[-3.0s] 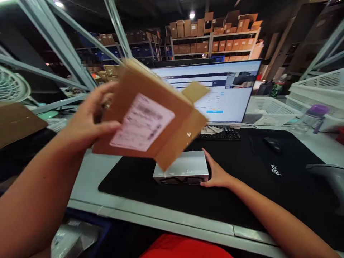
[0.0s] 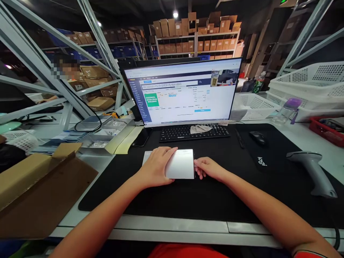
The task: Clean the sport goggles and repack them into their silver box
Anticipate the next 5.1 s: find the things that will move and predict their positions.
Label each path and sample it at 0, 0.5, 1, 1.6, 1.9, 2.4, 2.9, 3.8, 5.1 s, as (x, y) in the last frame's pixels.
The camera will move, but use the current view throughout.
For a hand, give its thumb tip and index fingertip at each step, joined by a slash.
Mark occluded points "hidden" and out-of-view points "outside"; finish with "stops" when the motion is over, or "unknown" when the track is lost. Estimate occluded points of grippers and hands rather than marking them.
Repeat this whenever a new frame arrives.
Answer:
silver box sleeve with goggles picture: (171, 164) (176, 157) (179, 159) (181, 160) (170, 160) (151, 160) (133, 157) (110, 156) (107, 157)
silver inner box tray: hidden (199, 155) (209, 154) (220, 154) (215, 156) (212, 154) (211, 154) (197, 156) (189, 189)
left hand: (172, 178)/(178, 149) (162, 170)/(166, 145) (161, 172)/(167, 148) (162, 174)/(169, 148) (152, 171)/(159, 148) (138, 172)/(127, 149) (124, 172)/(95, 151) (128, 163)/(101, 153) (169, 202)/(164, 191)
right hand: (193, 160)/(197, 170) (198, 152)/(203, 159) (216, 151)/(221, 156) (232, 152)/(238, 156) (227, 154)/(232, 159) (233, 160)/(223, 139) (220, 162)/(217, 143) (208, 165)/(210, 140) (190, 181)/(176, 161)

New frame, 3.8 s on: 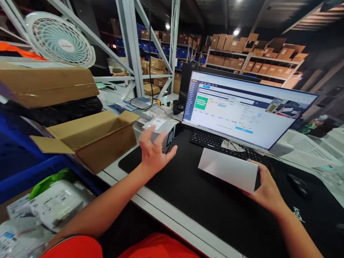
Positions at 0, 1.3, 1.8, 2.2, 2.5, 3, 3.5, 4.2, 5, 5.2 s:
silver inner box tray: (228, 171) (220, 197) (220, 201) (220, 203) (219, 199) (219, 198) (213, 176) (210, 158) (209, 152) (209, 152)
black zippered goggles case: hidden (223, 159) (223, 159) (223, 159) (223, 159) (226, 168) (248, 155) (245, 165) (206, 168) (208, 176)
small white packet: hidden (211, 172) (247, 163) (252, 176) (250, 177) stops
left hand: (175, 147)/(167, 131) (195, 198)/(194, 186) (196, 201)/(194, 190) (196, 198)/(196, 190) (197, 200)/(198, 185) (194, 205)/(198, 185) (192, 183)/(190, 172) (196, 164)/(194, 156) (203, 194)/(206, 154) (199, 204)/(211, 165)
right hand: (240, 185)/(250, 161) (223, 190)/(218, 166) (248, 162)/(244, 160) (254, 176)/(258, 173) (257, 171)/(259, 162) (234, 183)/(230, 162) (250, 166)/(251, 155) (257, 172)/(241, 165) (233, 168)/(227, 152) (223, 172)/(217, 161)

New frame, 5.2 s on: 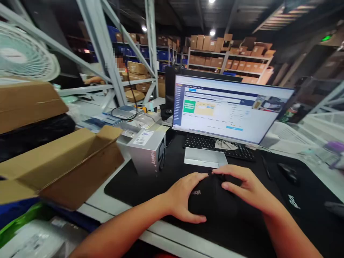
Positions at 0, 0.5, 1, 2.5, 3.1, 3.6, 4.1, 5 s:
black zippered goggles case: (211, 195) (212, 187) (194, 179) (194, 195) (208, 184) stops
white translucent protective bag: hidden hidden hidden (191, 181) (209, 170) (240, 158) (220, 178) (206, 164)
grey pouch with blue drawstring: hidden hidden hidden hidden (224, 177) (257, 169) (228, 178) (214, 163)
left hand: (204, 223)/(210, 175) (205, 205)/(205, 169) (192, 166)/(191, 155) (200, 197)/(196, 188) (211, 191)/(212, 191) (229, 225)/(228, 225) (212, 187)/(205, 167) (196, 171)/(191, 155)
right hand: (224, 183)/(216, 171) (227, 172)/(222, 172) (195, 222)/(186, 220) (203, 190)/(201, 190) (220, 165)/(223, 168) (254, 154)/(256, 156) (231, 161)/(226, 163) (221, 174)/(223, 162)

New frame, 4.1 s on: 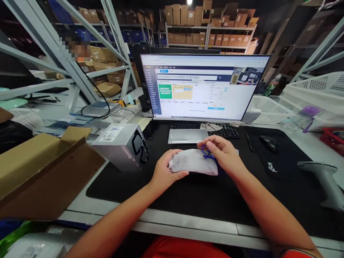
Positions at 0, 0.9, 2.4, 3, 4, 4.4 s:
white translucent protective bag: (193, 162) (186, 152) (197, 147) (199, 158) (192, 156) (192, 156)
grey pouch with blue drawstring: (204, 159) (192, 147) (278, 107) (236, 119) (198, 137) (197, 140)
left hand: (189, 171)/(182, 153) (171, 159)/(169, 144) (168, 153)/(166, 146) (187, 165)/(179, 168) (188, 147)/(192, 132) (193, 151)/(193, 133)
right hand: (205, 142)/(203, 145) (199, 157)/(201, 144) (293, 115)/(302, 113) (251, 122)/(254, 118) (211, 145)/(210, 136) (209, 146)/(203, 143)

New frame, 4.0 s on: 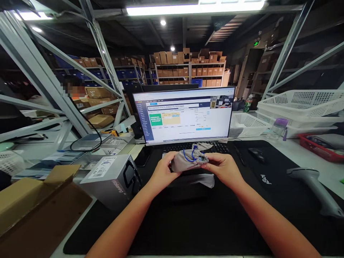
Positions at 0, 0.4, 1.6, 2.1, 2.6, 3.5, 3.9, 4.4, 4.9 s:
grey pouch with blue drawstring: (188, 160) (188, 163) (190, 187) (193, 186) (197, 197) (192, 166) (179, 169) (211, 222) (204, 224)
sport goggles with mirrored lens: hidden hidden hidden hidden hidden (218, 163) (247, 132) (208, 150) (190, 166)
left hand: (181, 171)/(183, 156) (185, 175)/(184, 157) (194, 195)/(196, 187) (199, 209)/(186, 175) (191, 196)/(200, 179) (179, 158)/(180, 158) (174, 161)/(173, 161) (188, 211)/(193, 215) (190, 197)/(180, 167)
right hand: (200, 166)/(198, 158) (198, 168)/(193, 166) unknown

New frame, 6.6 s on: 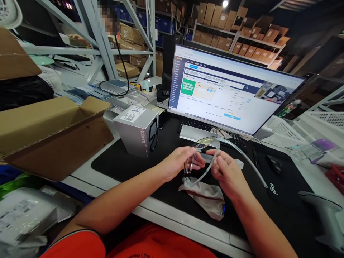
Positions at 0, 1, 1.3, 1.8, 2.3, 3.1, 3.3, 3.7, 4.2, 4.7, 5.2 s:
sport goggles with mirrored lens: (199, 154) (201, 160) (201, 160) (200, 162) (201, 162) (202, 162) (201, 163) (202, 165) (194, 154) (176, 136) (181, 135)
clear prescription insert frame: (196, 153) (202, 160) (203, 161) (202, 163) (204, 164) (203, 165) (203, 165) (204, 167) (206, 169) (249, 144) (226, 155)
left hand: (197, 146)/(201, 158) (199, 151)/(205, 170) (202, 154)/(206, 171) (203, 155)/(204, 173) (206, 156)/(205, 174) (206, 157)/(204, 175) (207, 158)/(204, 175) (207, 157)/(204, 177) (194, 144)/(197, 161) (168, 129)/(178, 134) (175, 127)/(185, 138)
right hand: (217, 154)/(210, 157) (220, 154)/(220, 157) (220, 155)/(221, 157) (221, 155)/(221, 159) (221, 156)/(220, 160) (219, 155)/(220, 160) (219, 156)/(219, 161) (220, 156)/(219, 159) (225, 163)/(223, 166) (259, 148)/(259, 151) (236, 146)/(232, 146)

